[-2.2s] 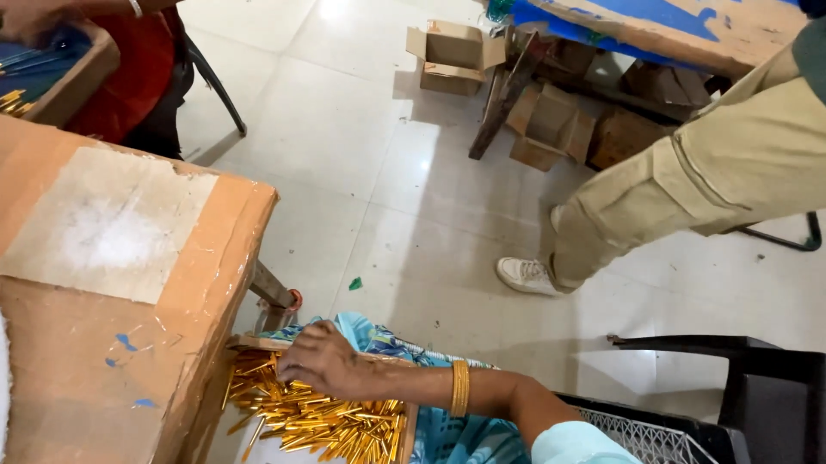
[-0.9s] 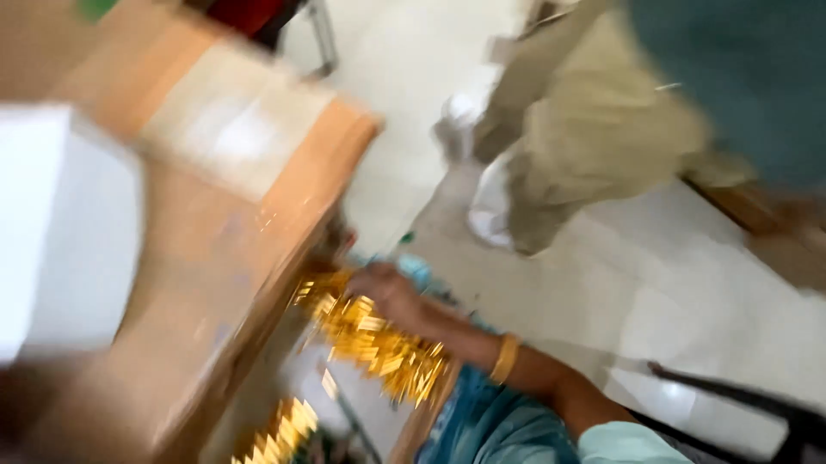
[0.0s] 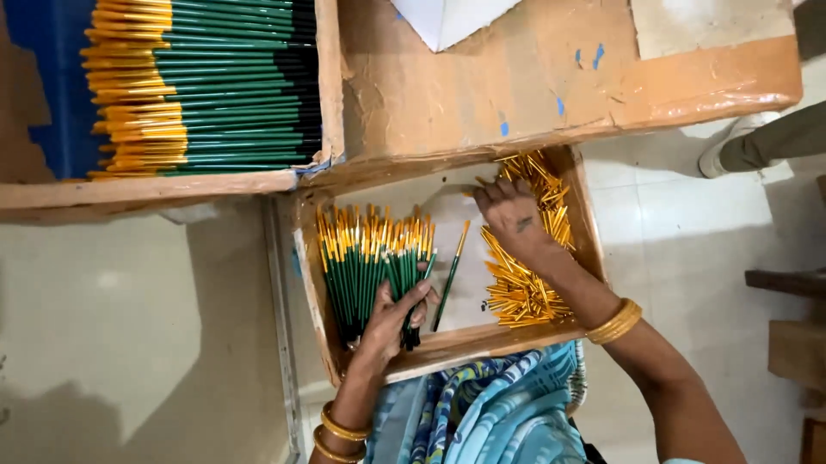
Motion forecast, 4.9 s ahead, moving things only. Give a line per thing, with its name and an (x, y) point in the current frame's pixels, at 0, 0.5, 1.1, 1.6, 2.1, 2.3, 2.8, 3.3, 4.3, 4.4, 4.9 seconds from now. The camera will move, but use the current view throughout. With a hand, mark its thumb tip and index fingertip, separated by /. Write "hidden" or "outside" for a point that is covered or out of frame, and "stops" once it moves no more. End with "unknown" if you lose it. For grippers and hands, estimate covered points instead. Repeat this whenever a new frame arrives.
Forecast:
bunch of green brush handles: (405, 291) (405, 290) (419, 296) (387, 292) (407, 292) (407, 290) (387, 298) (391, 296) (410, 294) (410, 293) (383, 303)
green paintbrush with gold tip: hidden hidden hidden hidden (440, 268) (439, 271) (446, 298) stops
left hand: (425, 285)/(425, 266) (427, 283)/(435, 267) (428, 298)/(430, 279) (405, 290)/(408, 275) (426, 290)/(435, 277) (434, 291)/(440, 278) (400, 297)/(403, 288) (408, 298)/(402, 286) (432, 291)/(442, 281) (436, 294)/(443, 285) (395, 304)/(398, 294)
right hand: (490, 208)/(480, 191) (477, 221)/(468, 219) (462, 240)/(465, 248) (489, 203)/(486, 187) (471, 230)/(467, 232) (464, 239)/(463, 241) (516, 177)/(516, 182) (517, 176)/(520, 180) (472, 238)/(468, 244) (467, 246)/(465, 251) (486, 189)/(492, 195)

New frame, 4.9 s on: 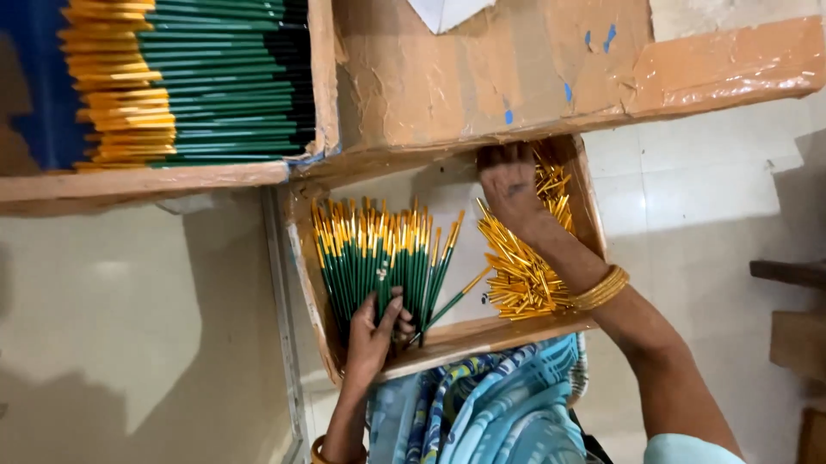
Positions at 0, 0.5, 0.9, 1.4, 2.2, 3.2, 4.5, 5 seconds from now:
bunch of green brush handles: (385, 299) (407, 287) (410, 290) (388, 286) (408, 281) (404, 283) (408, 289) (414, 289)
left hand: (397, 300)/(400, 289) (425, 284)/(437, 271) (438, 289)/(441, 276) (400, 292)/(403, 279) (430, 284)/(440, 270) (416, 287)/(423, 269) (421, 292)/(431, 276) (438, 293)/(441, 273)
right hand: (490, 181)/(496, 188) (475, 218)/(467, 220) (465, 239)/(462, 243) (488, 183)/(485, 172) (470, 230)/(464, 232) (476, 197)/(475, 196) (472, 218)/(470, 222) (464, 237)/(464, 244)

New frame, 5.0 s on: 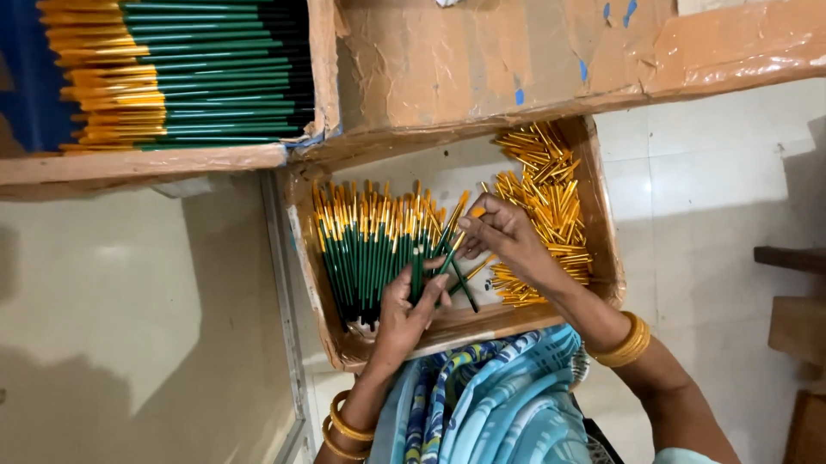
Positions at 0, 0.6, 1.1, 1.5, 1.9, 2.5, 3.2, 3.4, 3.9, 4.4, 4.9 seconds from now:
bunch of green brush handles: (417, 278) (418, 270) (423, 244) (419, 268) (431, 276) (418, 274) hidden hidden hidden hidden hidden
green paintbrush with gold tip: (457, 286) (421, 243) hidden hidden hidden hidden hidden hidden hidden hidden hidden
green paintbrush with gold tip: hidden hidden hidden hidden (456, 257) (446, 264) (440, 233) (440, 233) hidden hidden hidden
green paintbrush with gold tip: hidden hidden hidden hidden hidden hidden (440, 262) (459, 256) (466, 246) hidden hidden
left hand: (442, 282)/(445, 261) (425, 263)/(434, 249) (437, 242)/(425, 206) (422, 259)/(432, 245) (438, 275)/(454, 268) (432, 274)/(438, 266) (428, 271)/(438, 259) (438, 272)/(449, 263) (453, 265)/(457, 252) outside outside
right hand: (467, 224)/(467, 232) (442, 307)/(434, 283) (489, 203)/(489, 195) (481, 194)/(487, 190) (482, 213)/(474, 219) (462, 227)/(460, 232) (483, 197)/(480, 196) (484, 217)/(477, 218) (486, 225)/(482, 221) (507, 195)/(505, 194) (554, 129)/(549, 137)

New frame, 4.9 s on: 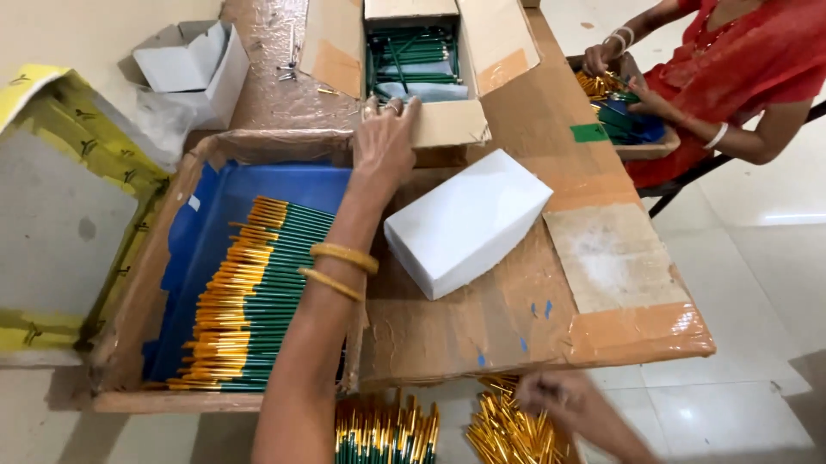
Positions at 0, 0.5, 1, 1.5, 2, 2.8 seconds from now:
open cardboard box of handles: (418, 80) (404, 81) (402, 81) (395, 80) stops
white packing sheet: (426, 92) (426, 92) (426, 92) (407, 85) (389, 33) (400, 32)
handful of green brush handles: (413, 58) (413, 58) (400, 68) (402, 49) (449, 26) (406, 105)
left hand: (399, 135)/(413, 102) (397, 156)/(409, 105) (428, 148)/(411, 87) (384, 84)/(361, 36) (354, 42)/(359, 38) (368, 8)/(374, 24)
right hand: (527, 394)/(525, 399) (422, 106)/(414, 85) (414, 101)/(413, 87) (412, 64)/(417, 59) (443, 36)/(440, 41) (402, 125)/(398, 93)

